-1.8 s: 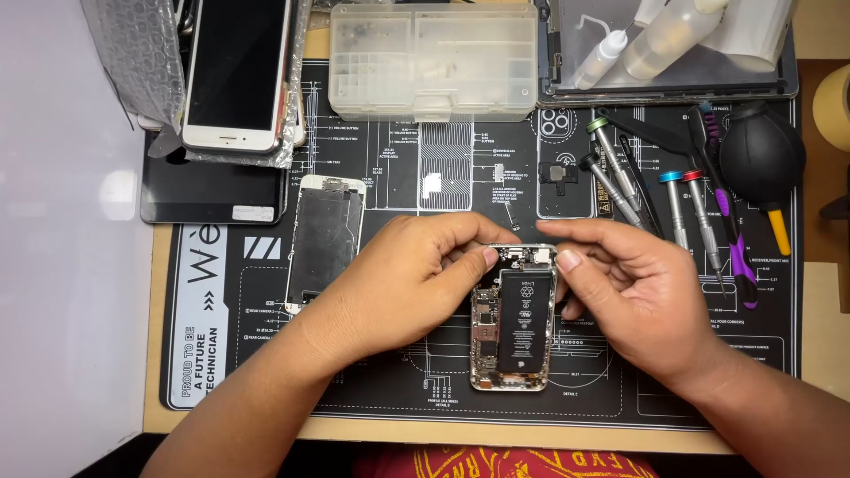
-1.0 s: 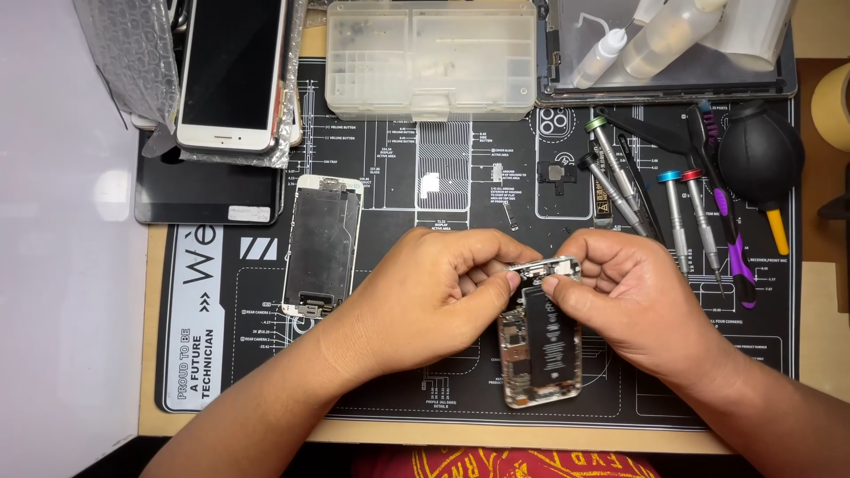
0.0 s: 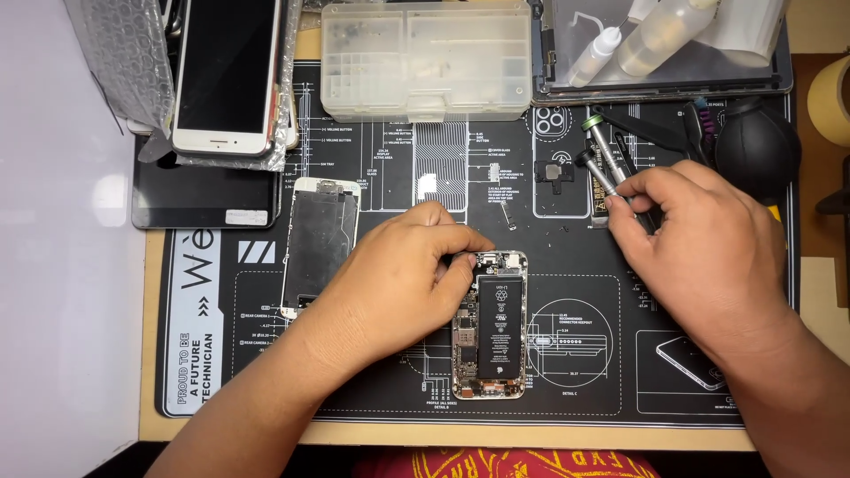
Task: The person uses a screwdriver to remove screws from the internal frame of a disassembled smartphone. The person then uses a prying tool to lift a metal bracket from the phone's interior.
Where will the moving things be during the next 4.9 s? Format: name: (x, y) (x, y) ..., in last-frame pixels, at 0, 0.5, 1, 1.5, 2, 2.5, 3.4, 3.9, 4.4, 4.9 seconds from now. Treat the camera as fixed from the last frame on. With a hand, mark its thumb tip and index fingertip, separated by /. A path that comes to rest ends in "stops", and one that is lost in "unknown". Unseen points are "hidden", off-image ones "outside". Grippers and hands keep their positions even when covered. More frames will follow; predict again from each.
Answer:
tiny metal bracket: (511, 227) (511, 227) (511, 227) (506, 224) (501, 221) (495, 217) (526, 257) (513, 257) stops
left hand: (463, 260)/(490, 250) (455, 253)/(478, 248) (467, 236)/(477, 221) (477, 230)/(494, 220) (457, 213)/(469, 228) (477, 221)/(485, 216) (528, 270)/(525, 259) (500, 263)/(505, 249) (498, 271)/(490, 261) (495, 262)/(501, 257)
right hand: (624, 202)/(628, 197) (623, 201)/(633, 199) (714, 181)/(702, 193) (676, 201)/(694, 233) (649, 208)/(672, 223) (629, 213)/(644, 218) (535, 275)/(541, 257) (529, 268)/(530, 260) (519, 282)/(519, 266) (533, 270)/(527, 262)

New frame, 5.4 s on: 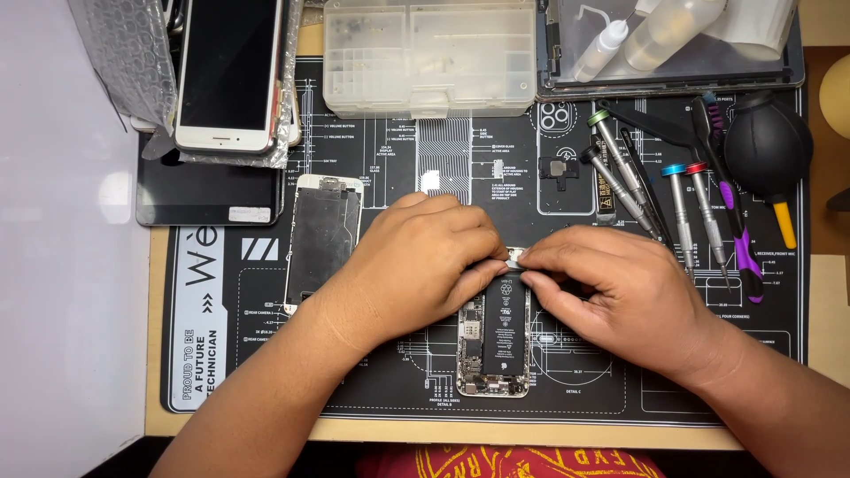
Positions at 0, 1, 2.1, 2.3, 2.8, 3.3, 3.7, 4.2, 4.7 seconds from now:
left hand: (503, 266)/(490, 259) (497, 261)/(480, 273) (486, 277)/(497, 270) (493, 279)/(492, 272) (486, 277)/(491, 272) (484, 283)/(486, 266) (494, 297)/(495, 273) (495, 288)/(480, 280) (494, 287)/(479, 281)
right hand: (525, 278)/(522, 264) (555, 288)/(531, 271) (557, 287)/(526, 269) (555, 289)/(527, 270) (553, 291)/(526, 270) (552, 292)/(525, 269) (568, 290)/(528, 267) (721, 205)/(736, 234) (696, 204)/(716, 215)

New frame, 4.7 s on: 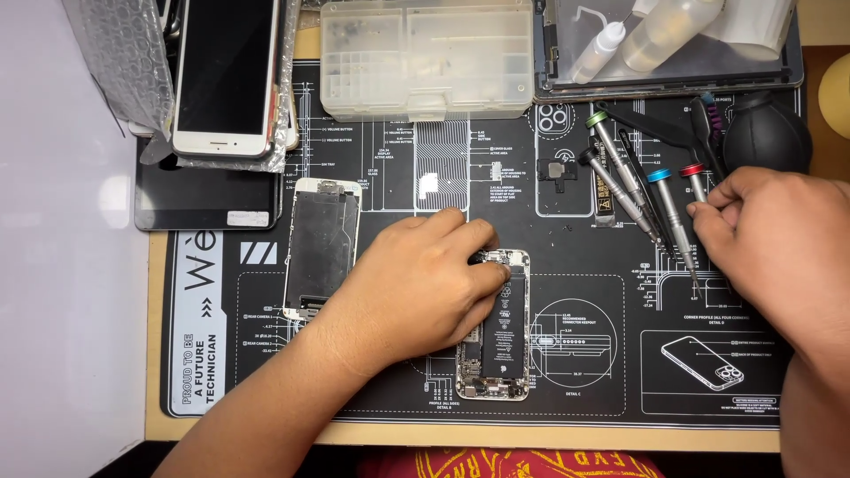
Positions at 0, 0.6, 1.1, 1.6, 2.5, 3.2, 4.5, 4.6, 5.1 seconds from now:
red-capped precision screwdriver: (704, 207) (727, 200) (631, 205) (607, 209) (613, 205) (610, 205) stops
right hand: (696, 206)/(715, 217) (675, 206)/(748, 181) (603, 224)/(692, 150) (584, 236)/(644, 155) (596, 233)/(665, 150) (589, 231)/(661, 148) stops

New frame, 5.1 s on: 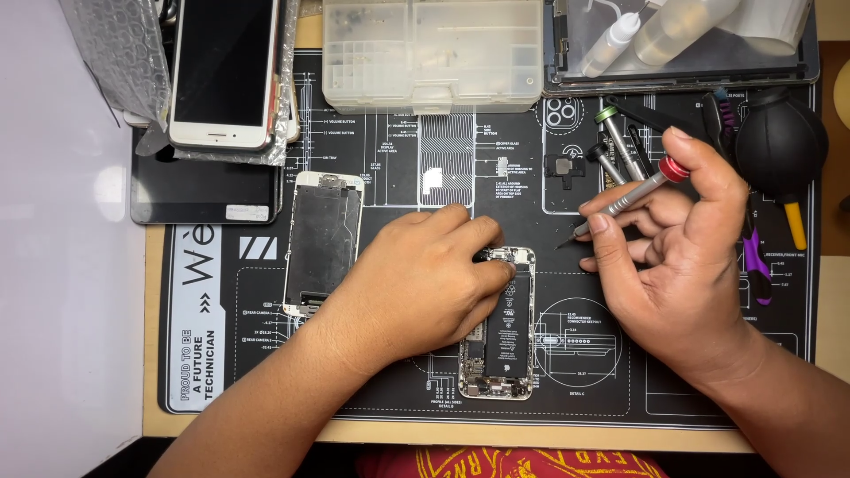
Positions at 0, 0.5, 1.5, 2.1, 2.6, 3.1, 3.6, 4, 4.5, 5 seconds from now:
red-capped precision screwdriver: (623, 203) (625, 214) (588, 240) (577, 245) (553, 266) (559, 268) stops
right hand: (595, 227)/(671, 140) (594, 239)/(677, 158) (564, 262)/(625, 205) (558, 268)/(611, 207) (545, 277)/(573, 260) (552, 273)/(584, 258) (554, 273)/(580, 262) (546, 278)/(588, 264) (550, 278)/(585, 264) (560, 274)/(584, 270)

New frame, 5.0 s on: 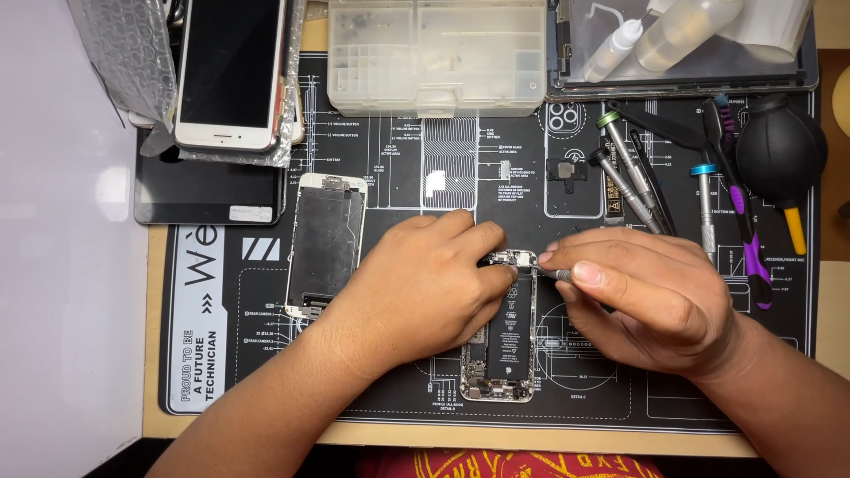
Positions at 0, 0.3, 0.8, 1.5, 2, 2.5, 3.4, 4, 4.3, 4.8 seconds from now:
red-capped precision screwdriver: (560, 275) (566, 270) (567, 267) (558, 274) (581, 274) (566, 275) (659, 189) (634, 206) (628, 206) (636, 190)
left hand: (503, 291)/(487, 287) (503, 292)/(487, 286) (504, 293)/(488, 287) (501, 299)/(490, 286) (511, 295)/(499, 287) (512, 297)/(497, 285) (500, 291)/(507, 280) stops
right hand: (563, 276)/(588, 272) (566, 272)/(595, 259) (550, 275)/(599, 257) (548, 282)/(585, 269) (575, 283)/(607, 262) (558, 282)/(597, 272) (639, 193)/(708, 135) (617, 214)/(675, 158) (610, 211)/(667, 158) (620, 194)/(679, 128)

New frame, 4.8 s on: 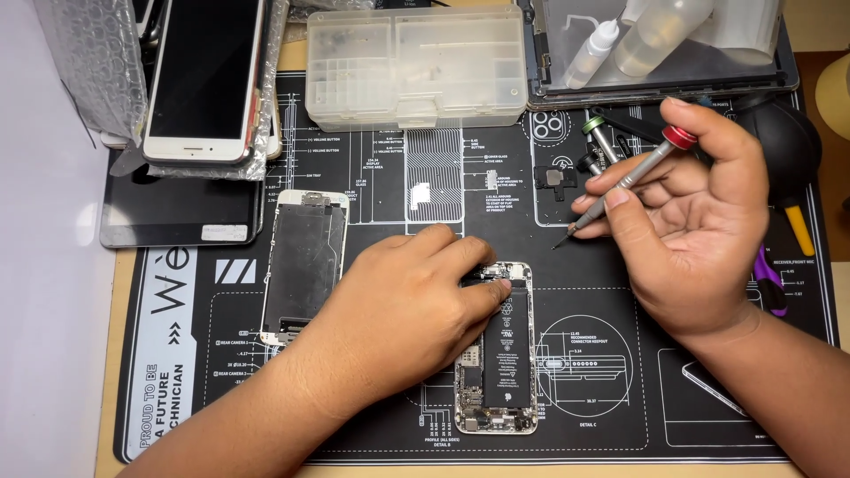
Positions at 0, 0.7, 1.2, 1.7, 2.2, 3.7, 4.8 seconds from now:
red-capped precision screwdriver: (627, 183) (625, 189) (626, 188) (632, 189) (581, 252) (572, 248) (531, 287)
left hand: (488, 306)/(495, 292) (490, 304)/(496, 291) (490, 304)/(496, 291) (487, 304)/(491, 294) (488, 303)/(493, 292) (485, 299)/(495, 289) (484, 294)/(474, 291)
right hand: (610, 189)/(666, 113) (609, 195)/(669, 118) (609, 195)/(666, 122) (616, 196)/(680, 121) (560, 265)/(625, 205) (555, 267)/(600, 197) (526, 281)/(513, 276)

